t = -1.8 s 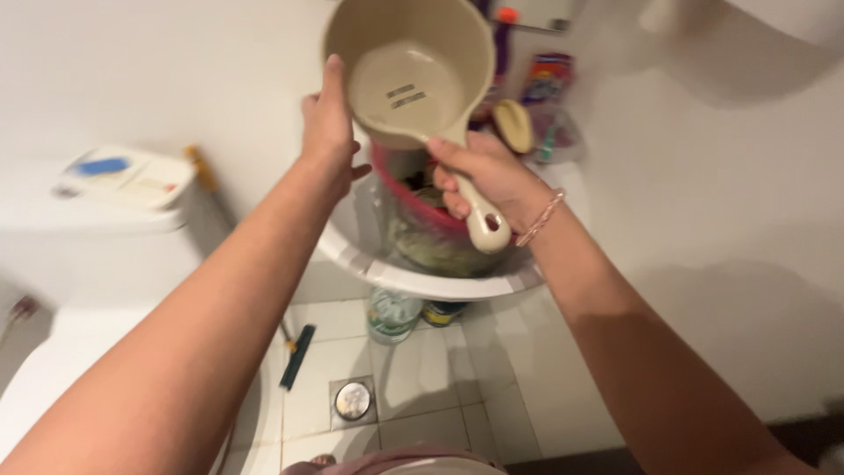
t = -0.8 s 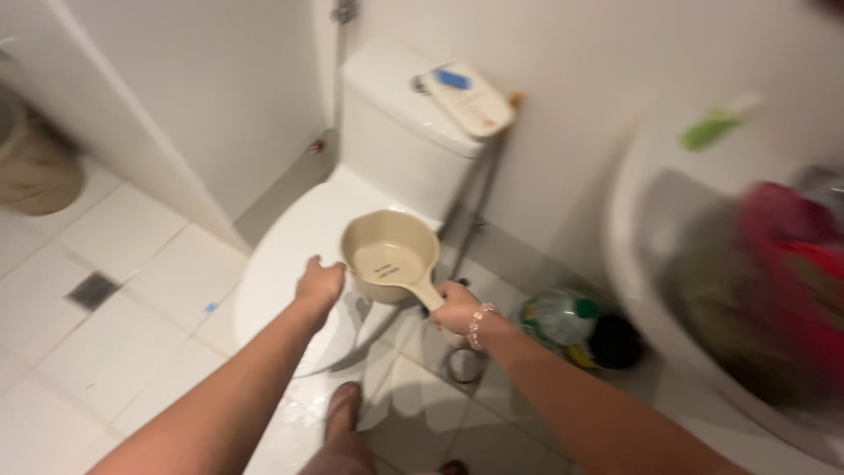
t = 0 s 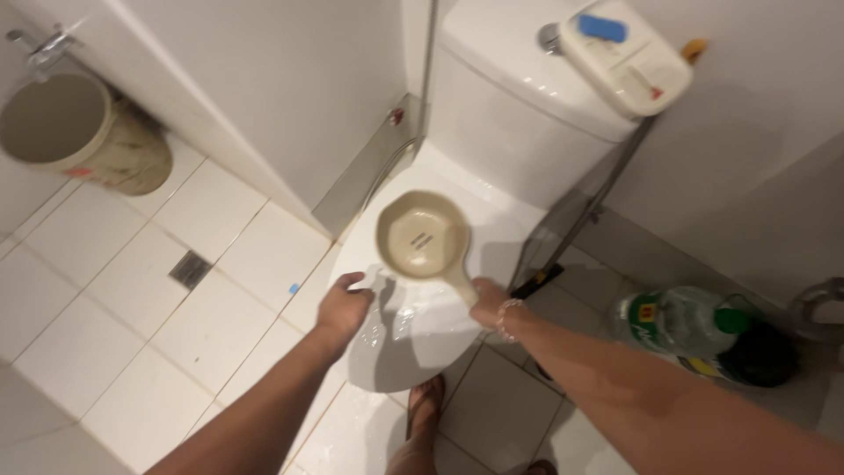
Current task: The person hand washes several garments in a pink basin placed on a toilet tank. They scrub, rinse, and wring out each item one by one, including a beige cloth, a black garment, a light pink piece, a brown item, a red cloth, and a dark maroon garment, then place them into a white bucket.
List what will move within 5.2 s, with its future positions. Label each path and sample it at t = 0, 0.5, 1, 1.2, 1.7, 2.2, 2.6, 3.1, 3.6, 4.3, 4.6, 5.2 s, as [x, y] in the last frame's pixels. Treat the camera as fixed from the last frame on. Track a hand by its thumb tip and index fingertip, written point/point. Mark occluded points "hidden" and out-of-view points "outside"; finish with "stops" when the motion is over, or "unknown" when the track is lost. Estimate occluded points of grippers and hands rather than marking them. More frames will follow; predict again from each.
left hand: [371, 294]/[361, 276] [581, 212]/[579, 185] outside outside outside outside outside outside outside outside outside outside
right hand: [477, 311]/[471, 284] [648, 298]/[629, 272] outside outside outside outside outside outside outside outside outside outside

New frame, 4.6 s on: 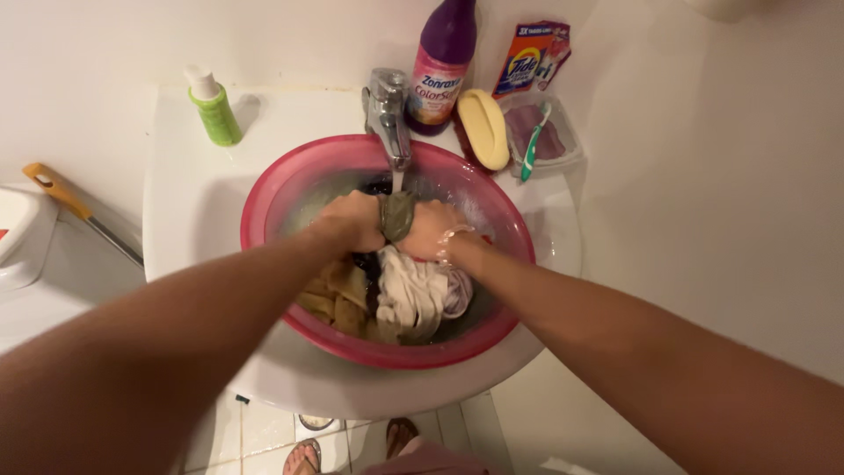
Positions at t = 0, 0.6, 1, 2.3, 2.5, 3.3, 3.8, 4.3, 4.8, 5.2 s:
olive green garment: [396, 215] [388, 249] [397, 237] [424, 279] [424, 279] [424, 279] [424, 279] hidden hidden hidden
red garment: [431, 261] [314, 276] stops
black garment: [378, 187] [378, 187] [378, 187] [375, 223] [388, 215] [403, 225] [391, 259] [394, 240] [387, 267] [384, 265]
left hand: [377, 239]/[375, 222] [373, 287]/[362, 230] [369, 258]/[363, 240] [386, 218]/[380, 207] [376, 255]/[374, 195] [378, 259]/[385, 209] [368, 280]/[374, 217] [383, 238]/[377, 223] [357, 285]/[374, 216] [373, 253]/[365, 226]
right hand: [399, 246]/[411, 237] [397, 294]/[394, 212] [404, 254]/[415, 237] [419, 192]/[415, 167] [403, 191]/[409, 182] [405, 221]/[423, 208] [401, 269]/[393, 212] [411, 231]/[407, 214] [378, 254]/[383, 202] [408, 243]/[414, 240]

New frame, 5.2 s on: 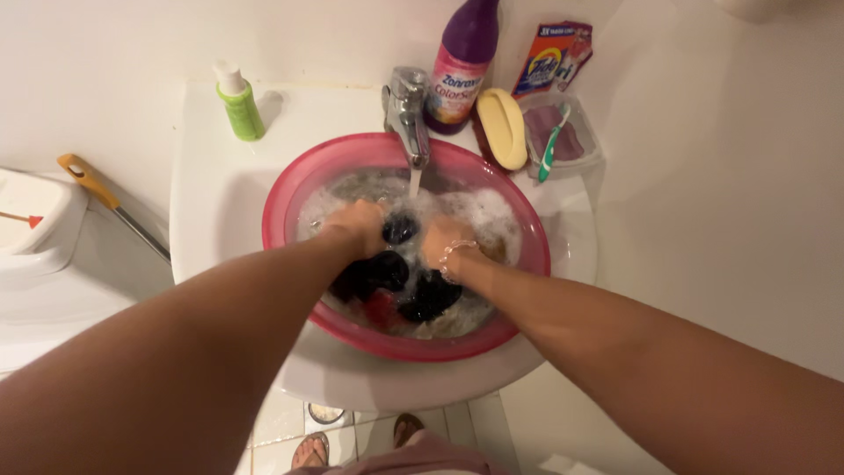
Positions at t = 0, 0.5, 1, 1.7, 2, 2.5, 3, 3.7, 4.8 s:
black garment: [398, 261] [400, 252] [405, 287] [399, 276] [412, 269] [396, 263] [391, 303] [385, 327] [385, 327]
pale yellow-beige cloth: hidden hidden hidden [349, 231] [349, 231] [352, 228] [356, 222] [386, 217] [441, 218]
left hand: [389, 250]/[381, 222] [385, 245]/[392, 205] [375, 299]/[382, 241] [402, 107]/[420, 52] [413, 151]/[432, 85] [348, 253]/[349, 232] [410, 154]/[415, 157] [373, 258]/[368, 241] [390, 145]/[372, 128]
right hand: [423, 240]/[429, 237] [445, 239]/[426, 201] [393, 273]/[419, 236] [409, 245]/[414, 209] [441, 250]/[445, 217] [427, 271]/[423, 235] [379, 245]/[384, 201] [388, 240]/[387, 189] [463, 163]/[452, 145]

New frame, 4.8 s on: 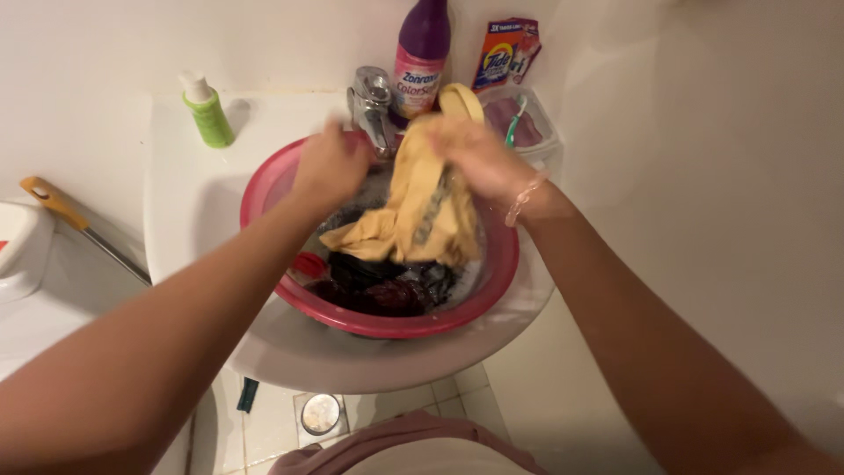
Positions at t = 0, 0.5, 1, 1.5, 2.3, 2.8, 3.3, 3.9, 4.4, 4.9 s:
pale yellow-beige cloth: [415, 205] [403, 253] [406, 175] [375, 204] [405, 175] [386, 234] [359, 233] [381, 214] [385, 224] [380, 227]
left hand: [365, 142]/[347, 128] [377, 244]/[364, 226] [371, 87]/[382, 79] [353, 179]/[394, 183] [349, 141]/[401, 153] [383, 194]/[406, 207] [378, 169]/[397, 191] [378, 172]/[381, 184] [356, 241]/[369, 230] [350, 243]/[360, 235]
right hand: [433, 153]/[422, 138] [427, 285]/[415, 268] [445, 173]/[420, 164] [356, 184]/[359, 201] [482, 110]/[435, 112] [378, 170]/[389, 192] [335, 206]/[332, 198] [399, 168]/[410, 187] [395, 245]/[384, 214] [390, 257]/[394, 232]

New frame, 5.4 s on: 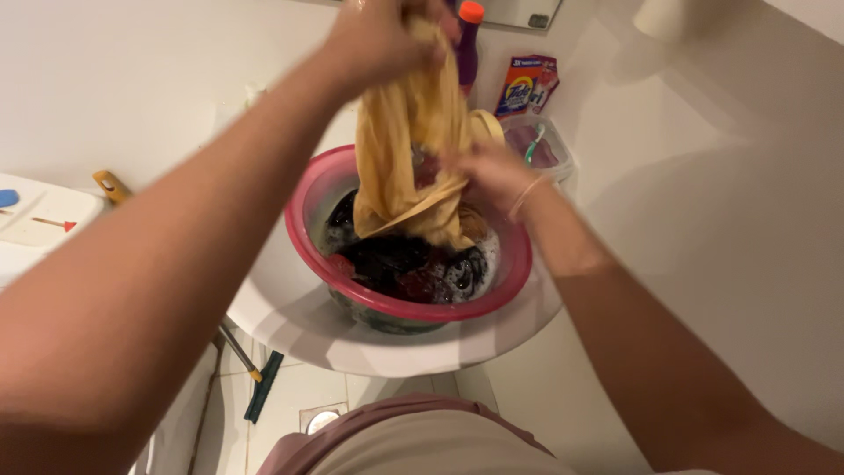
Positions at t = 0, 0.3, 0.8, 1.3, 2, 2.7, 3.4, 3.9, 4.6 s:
pale yellow-beige cloth: [411, 152] [420, 174] [400, 244] [397, 242] [414, 247] [407, 246] [433, 194] [414, 222] [430, 152]
left hand: [437, 57]/[445, 37] [429, 67]/[432, 70] [419, 112]/[415, 119] [411, 100]/[409, 109] [406, 249]/[407, 247] [393, 254]/[380, 237] [365, 165]/[394, 165] [410, 175]/[435, 183] [457, 149]/[419, 137]
right hand: [440, 155]/[440, 143] [472, 125]/[467, 91] [444, 294]/[416, 242] [434, 290]/[413, 241] [415, 237]/[406, 201] [409, 246]/[404, 219] [508, 117]/[454, 115] [416, 149]/[423, 169] [437, 127]/[405, 129]

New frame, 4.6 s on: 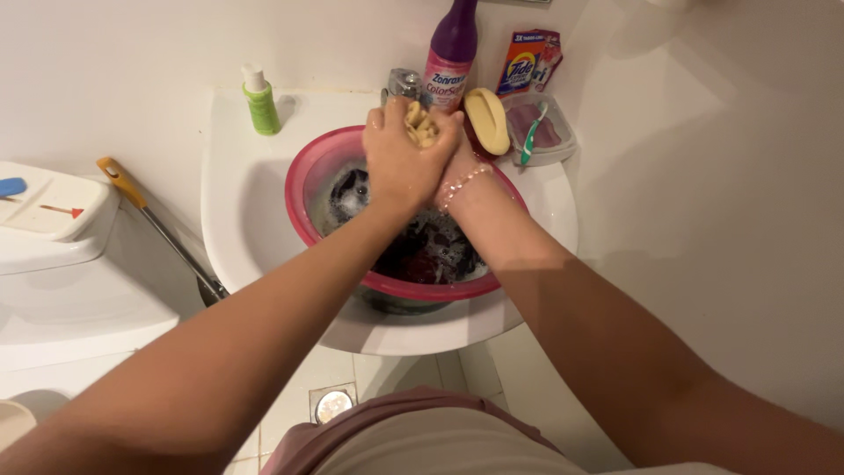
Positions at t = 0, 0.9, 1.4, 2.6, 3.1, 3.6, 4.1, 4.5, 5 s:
pale yellow-beige cloth: [421, 127] [417, 238] [415, 242] [409, 201] [413, 201] [406, 232] [405, 232] [445, 134] [437, 125]
left hand: [448, 123]/[408, 111] [403, 208]/[384, 186] [404, 230]/[397, 222] [366, 170]/[420, 184] [412, 161]/[433, 188] [398, 243]/[402, 211] [385, 257]/[397, 227] [430, 150]/[414, 111] [412, 77]/[450, 98]
right hand: [428, 101]/[394, 104] [428, 220]/[418, 196] [400, 247]/[405, 256] [428, 130]/[412, 142] [416, 146]/[421, 155] [419, 260]/[406, 241] [421, 225]/[422, 216] [488, 95]/[463, 96] [412, 169]/[411, 149]

